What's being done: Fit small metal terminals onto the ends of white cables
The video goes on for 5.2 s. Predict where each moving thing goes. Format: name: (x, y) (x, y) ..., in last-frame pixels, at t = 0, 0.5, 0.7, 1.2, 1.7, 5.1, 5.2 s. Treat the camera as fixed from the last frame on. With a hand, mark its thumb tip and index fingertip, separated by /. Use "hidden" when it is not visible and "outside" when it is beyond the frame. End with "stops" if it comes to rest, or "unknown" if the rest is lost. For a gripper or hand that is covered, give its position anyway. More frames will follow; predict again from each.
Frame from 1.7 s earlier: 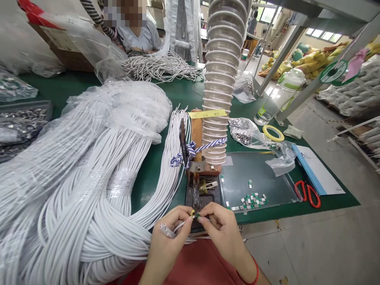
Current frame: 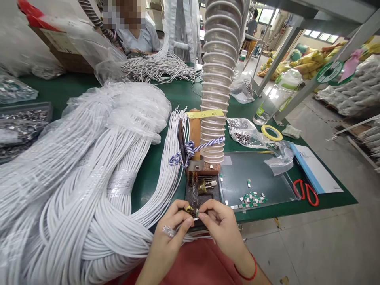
bunch of white cables: (171, 231) (172, 231) (171, 233) (169, 235) (167, 236) outside outside
small green connector with metal tip: (197, 213) (200, 213) (201, 212) (196, 214) (194, 214) (194, 259) (193, 246)
left hand: (191, 218)/(193, 230) (191, 214)/(196, 226) (193, 217)/(198, 224) (188, 216)/(192, 228) (187, 215)/(192, 225) (186, 271)/outside (185, 256)/(188, 270)
right hand: (200, 214)/(201, 219) (201, 218)/(197, 210) (201, 217)/(198, 211) (204, 213)/(204, 219) (200, 214)/(200, 222) unknown

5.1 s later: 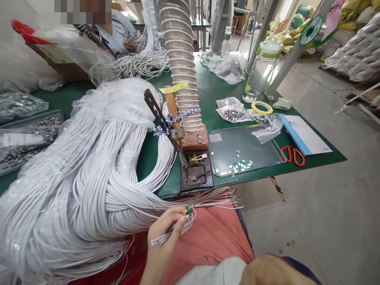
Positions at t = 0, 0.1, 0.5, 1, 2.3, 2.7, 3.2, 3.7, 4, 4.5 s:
bunch of white cables: (166, 236) (165, 226) (165, 195) (162, 193) (162, 191) (162, 192) (162, 211) (161, 220) (178, 222) (185, 218)
small green connector with metal tip: (189, 211) (187, 202) (187, 180) (185, 178) (186, 177) (184, 177) (185, 193) (218, 195) hidden hidden
left hand: (182, 218)/(186, 226) (181, 209)/(184, 217) (182, 184)/(185, 191) (180, 180)/(184, 186) (181, 179)/(185, 186) (179, 179)/(183, 187) (182, 197)/(183, 207) (175, 201)/(185, 209) (175, 207)/(198, 224) (181, 201)/(204, 214)

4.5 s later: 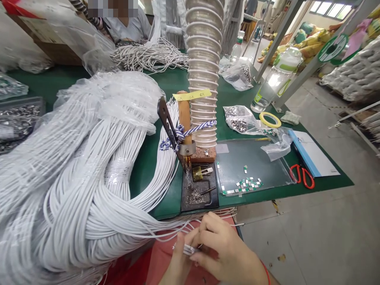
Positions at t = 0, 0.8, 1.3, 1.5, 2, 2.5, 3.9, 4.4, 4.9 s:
bunch of white cables: (186, 249) (186, 242) (184, 239) (189, 239) (182, 239) (171, 222) (169, 221) (169, 219) (167, 216)
left hand: (183, 228)/(209, 242) (204, 235)/(204, 246) (200, 229)/(207, 235) (201, 235)/(208, 243) (198, 232)/(202, 246) (193, 214)/(198, 220) (190, 212)/(196, 216) (187, 207)/(190, 214) (186, 205)/(189, 211)
right hand: (193, 256)/(191, 254) (203, 230)/(205, 235) (195, 229)/(196, 229) (196, 230)/(194, 237) (200, 223)/(198, 230) (199, 214)/(197, 222) (204, 204)/(205, 208) (199, 206)/(197, 207) (203, 199)/(205, 205)

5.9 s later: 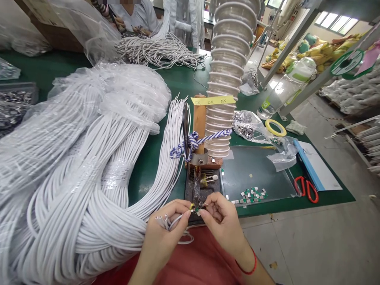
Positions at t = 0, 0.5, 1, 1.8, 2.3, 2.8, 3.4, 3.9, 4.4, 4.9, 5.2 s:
bunch of white cables: (170, 223) (172, 224) (169, 226) (167, 225) (166, 239) (185, 257) (196, 261) (175, 238) (176, 226) (176, 228) (177, 230)
small green connector with metal tip: (197, 211) (198, 211) (197, 208) (196, 209) (196, 218) (233, 255) hidden hidden hidden hidden hidden
left hand: (187, 213)/(189, 220) (191, 213)/(195, 223) (189, 212)/(190, 227) (188, 210)/(190, 223) (190, 225)/(187, 242) (207, 240)/(217, 256) (217, 257)/(219, 263) (194, 229)/(198, 234) (193, 217)/(197, 226) (193, 219)/(199, 222) (195, 221)/(202, 226)
right hand: (201, 211)/(206, 212) (199, 208)/(202, 214) (208, 207)/(210, 210) (202, 209)/(202, 214) (201, 223)/(204, 225) (231, 247)/(231, 253) (199, 254)/(203, 262) (198, 230)/(203, 238) (202, 218)/(198, 225) (205, 222)/(201, 233) (242, 197)/(239, 200)

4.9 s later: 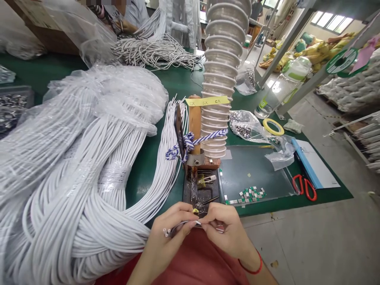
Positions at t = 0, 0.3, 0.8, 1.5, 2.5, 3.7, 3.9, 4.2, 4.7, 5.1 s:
bunch of white cables: (174, 230) (175, 232) (176, 231) (175, 231) (171, 225) (169, 224) (168, 225) (170, 224) (172, 224) (171, 226)
small green connector with metal tip: hidden hidden hidden (215, 212) (197, 211) stops
left hand: (191, 220)/(198, 223) (194, 222)/(201, 226) (194, 221)/(199, 226) (193, 221)/(197, 228) (188, 214)/(192, 221) (186, 212)/(190, 220) (185, 212)/(189, 220) (186, 212)/(189, 220) (190, 214)/(194, 221) (188, 213)/(190, 226)
right hand: (204, 223)/(199, 234) (240, 197)/(237, 200) (248, 190)/(248, 195) (218, 206)/(214, 208) (201, 214)/(198, 214) (199, 208)/(201, 216) (202, 206)/(204, 213) (201, 211)/(204, 213) (199, 208)/(200, 213) (205, 208)/(208, 211)

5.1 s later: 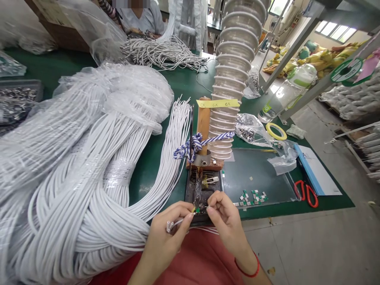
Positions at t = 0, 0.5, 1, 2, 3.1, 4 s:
bunch of white cables: (173, 226) (170, 223) (170, 224) (180, 259) (176, 230) (179, 237)
left hand: (190, 213)/(191, 226) (188, 209)/(190, 223) (188, 211)/(191, 226) (202, 248)/(202, 261) (193, 224)/(196, 232) (195, 230)/(200, 240)
right hand: (207, 209)/(210, 212) (201, 209)/(201, 217) (203, 208)/(203, 215) (226, 243)/(227, 248) (201, 226)/(196, 231) (232, 198)/(229, 201)

